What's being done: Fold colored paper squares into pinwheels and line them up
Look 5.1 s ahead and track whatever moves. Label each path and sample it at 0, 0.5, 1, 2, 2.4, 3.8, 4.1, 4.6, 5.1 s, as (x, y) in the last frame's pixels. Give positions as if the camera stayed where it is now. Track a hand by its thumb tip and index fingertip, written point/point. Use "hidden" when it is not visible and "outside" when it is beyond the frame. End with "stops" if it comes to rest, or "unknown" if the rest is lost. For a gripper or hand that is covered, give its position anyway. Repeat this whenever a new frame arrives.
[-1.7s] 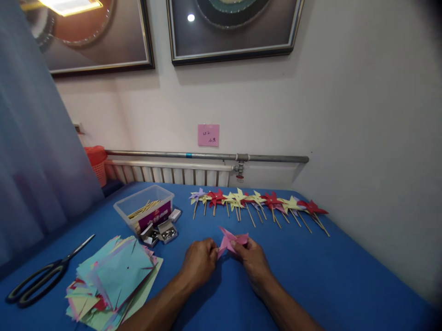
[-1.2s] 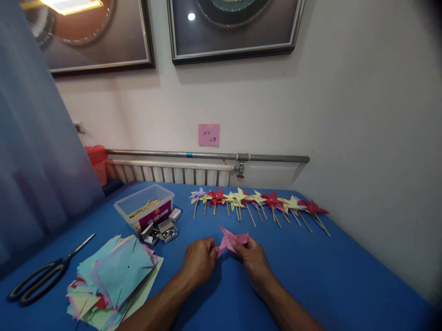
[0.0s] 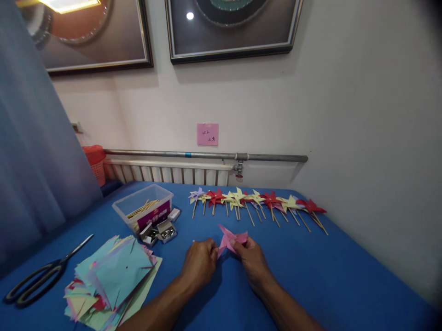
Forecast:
pink paper pinwheel on a wooden stick: (229, 239) (230, 238) (230, 238) (230, 238) (230, 238) (242, 234) (242, 234) (219, 213) (206, 212)
left hand: (214, 249)/(216, 255) (213, 249)/(216, 254) (213, 249)/(216, 255) (213, 249)/(216, 255) (214, 250)/(218, 255) (216, 264)/(217, 267) (215, 264)/(216, 267) (219, 251)/(214, 253) (221, 247)/(217, 251)
right hand: (230, 238)/(230, 238) (229, 236)/(230, 235) (229, 236)/(230, 236) (230, 237)/(229, 236) (230, 236)/(230, 237) (242, 232)/(242, 233) (241, 232)/(242, 234) (242, 228)/(243, 232) (221, 255)/(222, 261)

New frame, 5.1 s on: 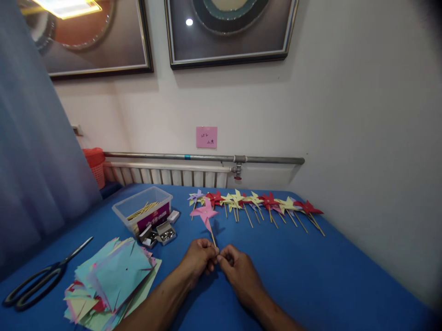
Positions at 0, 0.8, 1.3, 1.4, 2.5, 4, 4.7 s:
pink paper pinwheel on a wooden stick: (206, 213) (228, 203) (302, 199) (302, 199) (299, 202) stops
right hand: (221, 256)/(221, 262) (244, 240)/(241, 242) (320, 227)/(317, 231) (320, 228)/(316, 231) (199, 277)/(205, 293) (208, 258)/(217, 276) (208, 259)/(218, 277)

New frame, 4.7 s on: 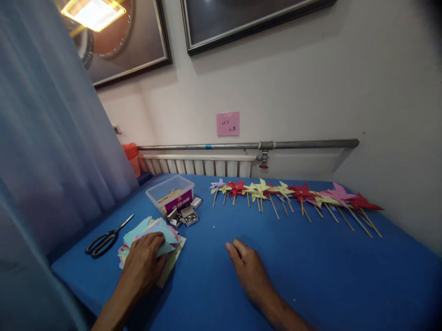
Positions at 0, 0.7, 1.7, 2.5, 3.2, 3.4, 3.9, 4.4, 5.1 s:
light blue paper square: (157, 239) (161, 242) (162, 247) (162, 249) (168, 231) (168, 225) (236, 220) (255, 236) (250, 240)
red paper square: hidden hidden hidden (160, 232) (178, 242) (171, 245) stops
left hand: (164, 251)/(167, 243) (161, 245)/(162, 242) (156, 243)/(154, 234) (153, 236)/(153, 241) (150, 220)/(151, 219) (148, 216)/(149, 216) (218, 208)/(215, 211) (244, 228)/(239, 232) (244, 230)/(239, 232)
right hand: (227, 243)/(237, 260) (227, 242)/(237, 260) (227, 243)/(237, 260) (226, 242)/(236, 260) (226, 243)/(236, 260) (226, 243)/(236, 260) (255, 226)/(233, 226) (254, 232)/(248, 231) (252, 232)/(248, 233)

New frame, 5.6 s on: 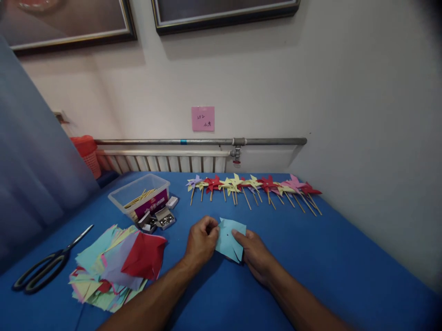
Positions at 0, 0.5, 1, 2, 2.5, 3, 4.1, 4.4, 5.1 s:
left hand: (217, 228)/(218, 230) (219, 235)/(229, 235) (224, 237)/(231, 236) (225, 234)/(218, 236) (225, 233)/(218, 235) (226, 233)/(218, 235) (228, 235)/(218, 237) (227, 236)/(219, 237) (224, 236)/(219, 237)
right hand: (229, 227)/(226, 231) (232, 224)/(227, 229) (228, 229)/(228, 228) (226, 234)/(224, 235) (230, 227)/(226, 234) (226, 233)/(223, 234) (230, 230)/(227, 231) (231, 226)/(229, 234) (226, 232)/(235, 217)

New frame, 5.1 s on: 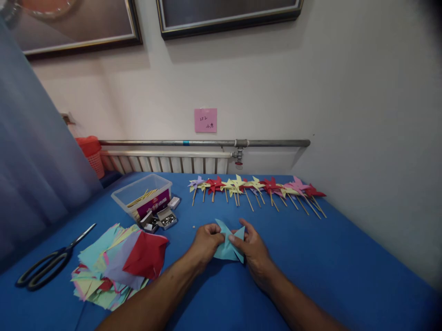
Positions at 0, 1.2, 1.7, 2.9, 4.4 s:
right hand: (229, 233)/(237, 218) (229, 233)/(230, 236) (231, 230)/(233, 233) (230, 230)/(233, 229) (227, 234)/(227, 229)

